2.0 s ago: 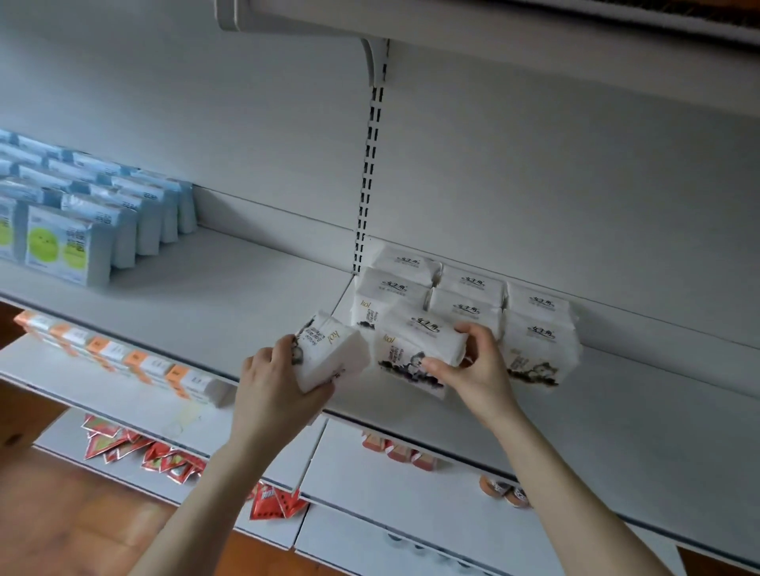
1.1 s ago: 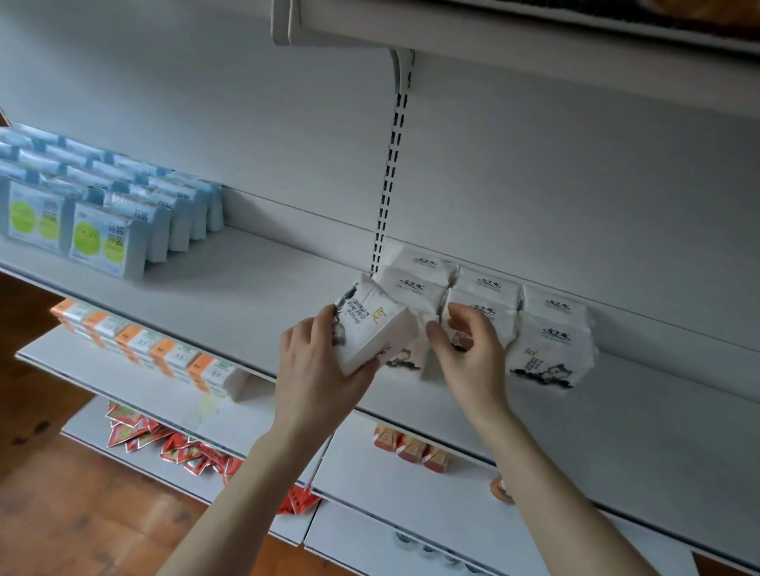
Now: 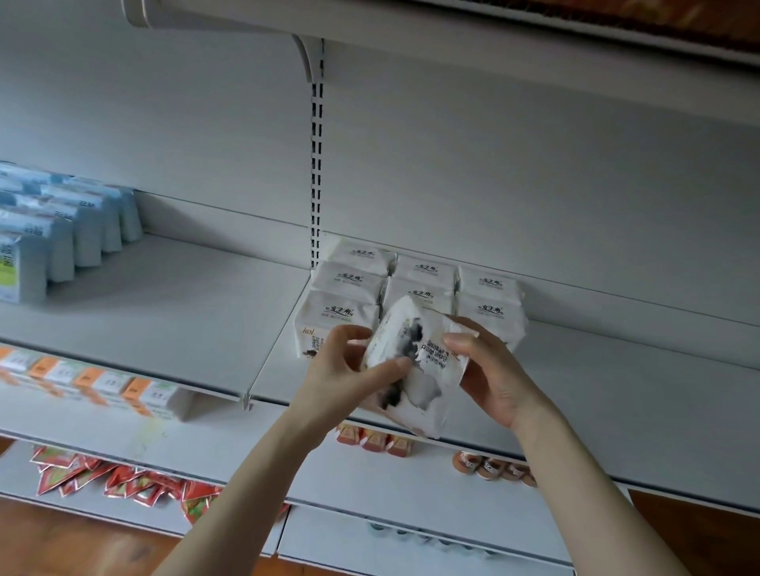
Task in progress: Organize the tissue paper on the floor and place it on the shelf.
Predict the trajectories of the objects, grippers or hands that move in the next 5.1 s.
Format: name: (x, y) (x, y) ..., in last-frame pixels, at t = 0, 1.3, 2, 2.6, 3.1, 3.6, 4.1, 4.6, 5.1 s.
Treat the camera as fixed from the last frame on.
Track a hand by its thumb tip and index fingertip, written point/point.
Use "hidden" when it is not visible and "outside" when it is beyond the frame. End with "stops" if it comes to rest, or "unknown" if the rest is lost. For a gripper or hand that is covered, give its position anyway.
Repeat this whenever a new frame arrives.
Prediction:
white tissue pack with cat print: (416, 366) (416, 347) (416, 345) stops
left hand: (408, 367)/(381, 336) (291, 291)/(303, 297) (290, 290)/(328, 308) (157, 494)/(154, 485) outside outside outside outside outside
right hand: (436, 344)/(423, 318) (419, 375)/(439, 350) (418, 381)/(439, 364) (229, 464)/(233, 445) outside outside outside outside outside

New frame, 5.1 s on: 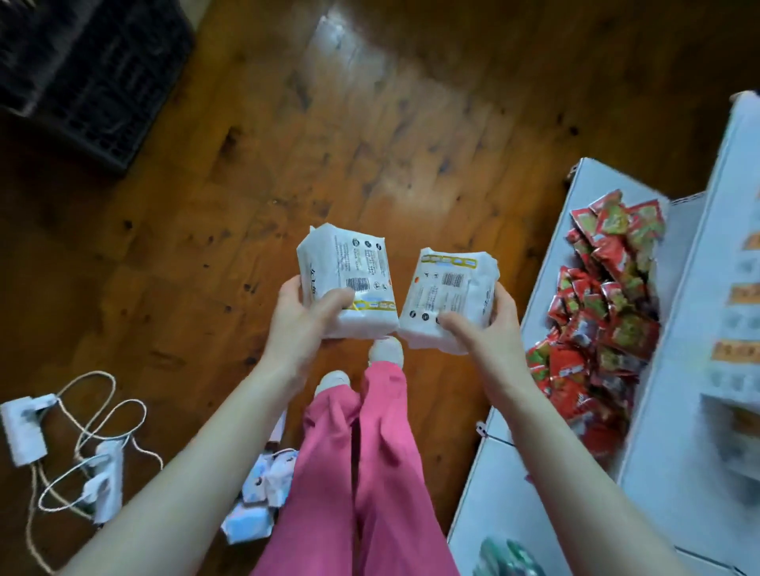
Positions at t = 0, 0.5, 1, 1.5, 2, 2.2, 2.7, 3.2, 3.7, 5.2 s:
white tissue pack with cat print: (348, 281) outside hidden hidden hidden hidden hidden hidden hidden hidden
white tissue pack with cat print: (449, 299) outside hidden hidden hidden hidden hidden hidden hidden hidden
right hand: (440, 319)/(463, 279) outside unknown

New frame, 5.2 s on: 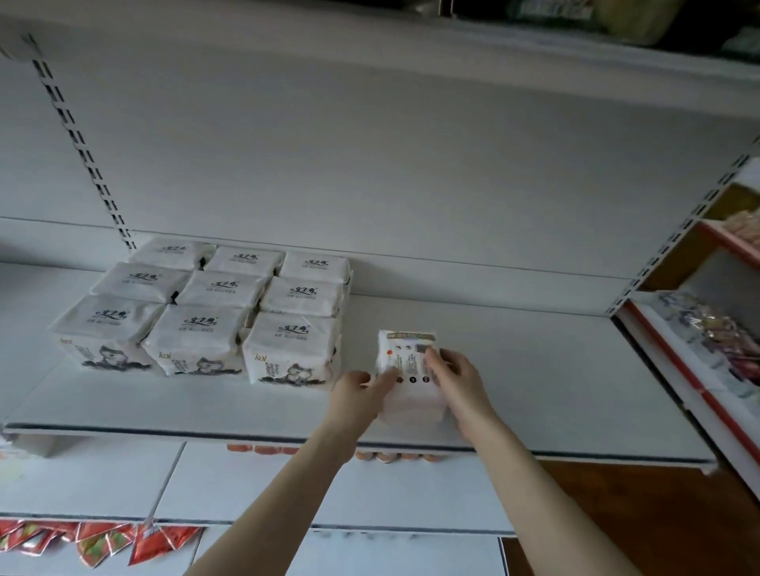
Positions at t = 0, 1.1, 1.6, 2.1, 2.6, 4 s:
white tissue pack with cat print: (410, 373) (432, 337) (423, 386) (425, 362) (403, 290) (385, 292)
left hand: (404, 367)/(390, 392) (413, 344)/(399, 332) (427, 366)/(402, 320) (418, 380)/(388, 317) (336, 355)/(326, 309) (234, 499)/(200, 480)
right hand: (425, 351)/(423, 360) (475, 327)/(437, 327) (427, 364)/(421, 322) (447, 366)/(446, 325) (405, 306)/(425, 273) (218, 413)/(206, 404)

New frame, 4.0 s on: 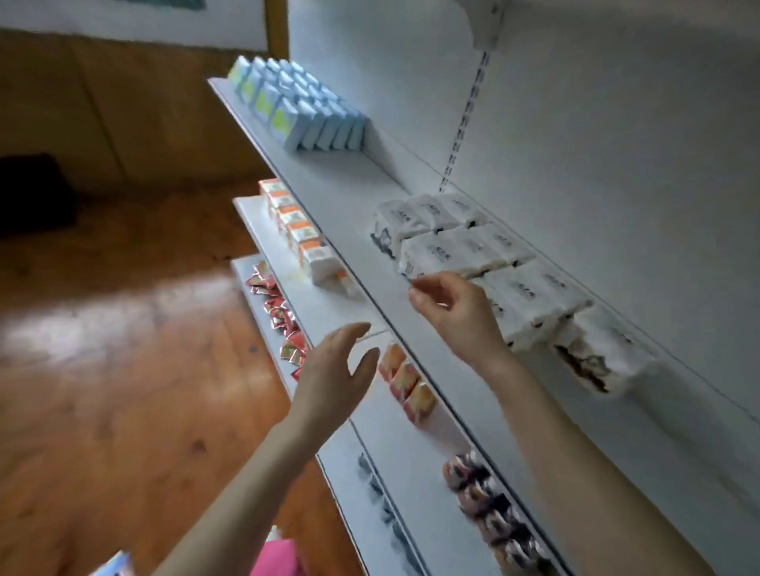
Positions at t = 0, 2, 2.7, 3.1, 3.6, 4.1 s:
pink and blue tissue pack: hidden outside outside (65, 572) (316, 547) outside
pink and blue tissue pack: hidden outside outside (42, 564) (257, 445) (611, 485)
left hand: (374, 349)/(369, 322) outside outside (15, 575)/(1, 567) (238, 476)/(235, 430) (658, 519)/(600, 469)
right hand: (409, 291)/(408, 283) outside outside/(173, 565) (127, 552)/(177, 489) (341, 529)/(400, 458) outside

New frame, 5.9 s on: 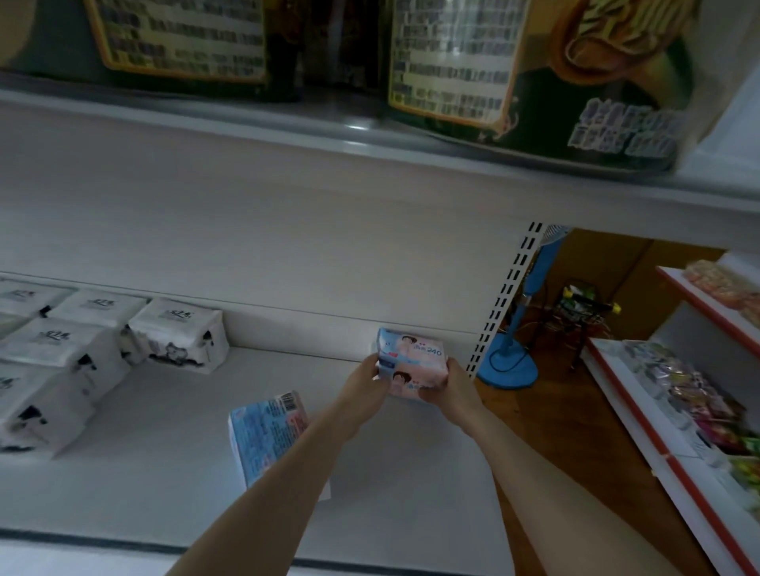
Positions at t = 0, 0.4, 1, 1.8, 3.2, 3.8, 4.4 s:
pink and blue tissue pack: (411, 362) (403, 362) (384, 372) (384, 372) (398, 361) stops
pink and blue tissue pack: (273, 442) (273, 442) (262, 446) (302, 408) (323, 352) (315, 364) hidden
left hand: (383, 378)/(390, 363) (371, 370)/(360, 350) (269, 409)/(249, 413) (219, 371)/(260, 407) (326, 367)/(299, 345) (266, 407)/(235, 397) unknown
right hand: (419, 393)/(430, 363) (413, 391)/(432, 374) (305, 428)/(286, 437) (301, 374)/(317, 365) (411, 366)/(417, 363) (303, 401)/(305, 410) outside

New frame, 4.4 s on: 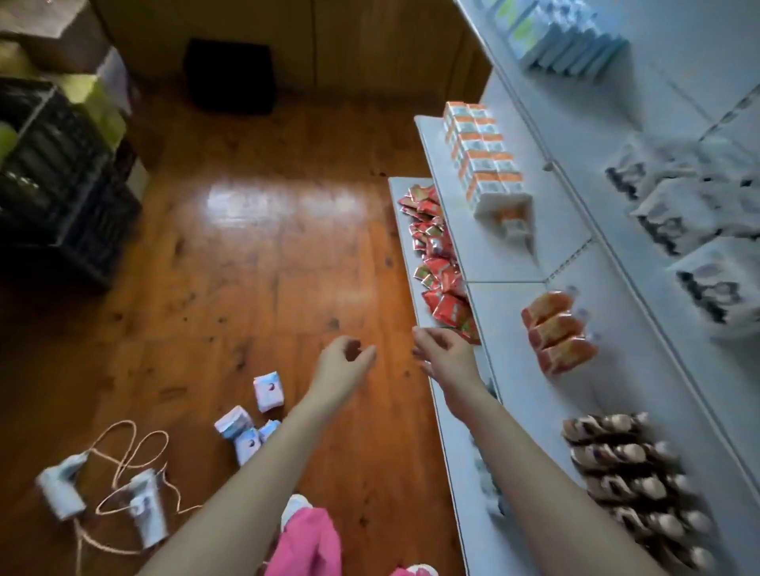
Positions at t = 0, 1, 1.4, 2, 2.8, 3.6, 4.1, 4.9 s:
pink and blue tissue pack: (270, 431) (270, 431) (273, 440) (289, 420) (488, 311) outside outside outside
pink and blue tissue pack: (247, 447) (247, 447) (248, 446) (247, 437) (395, 304) outside outside outside
left hand: (373, 347)/(362, 342) (246, 454)/(233, 463) (264, 446)/(242, 456) (259, 439)/(239, 446) (412, 325)/(390, 308) outside outside outside
right hand: (410, 329)/(410, 333) (267, 433)/(284, 423) (257, 444)/(271, 437) (280, 420)/(284, 421) (481, 310)/(490, 298) outside outside outside

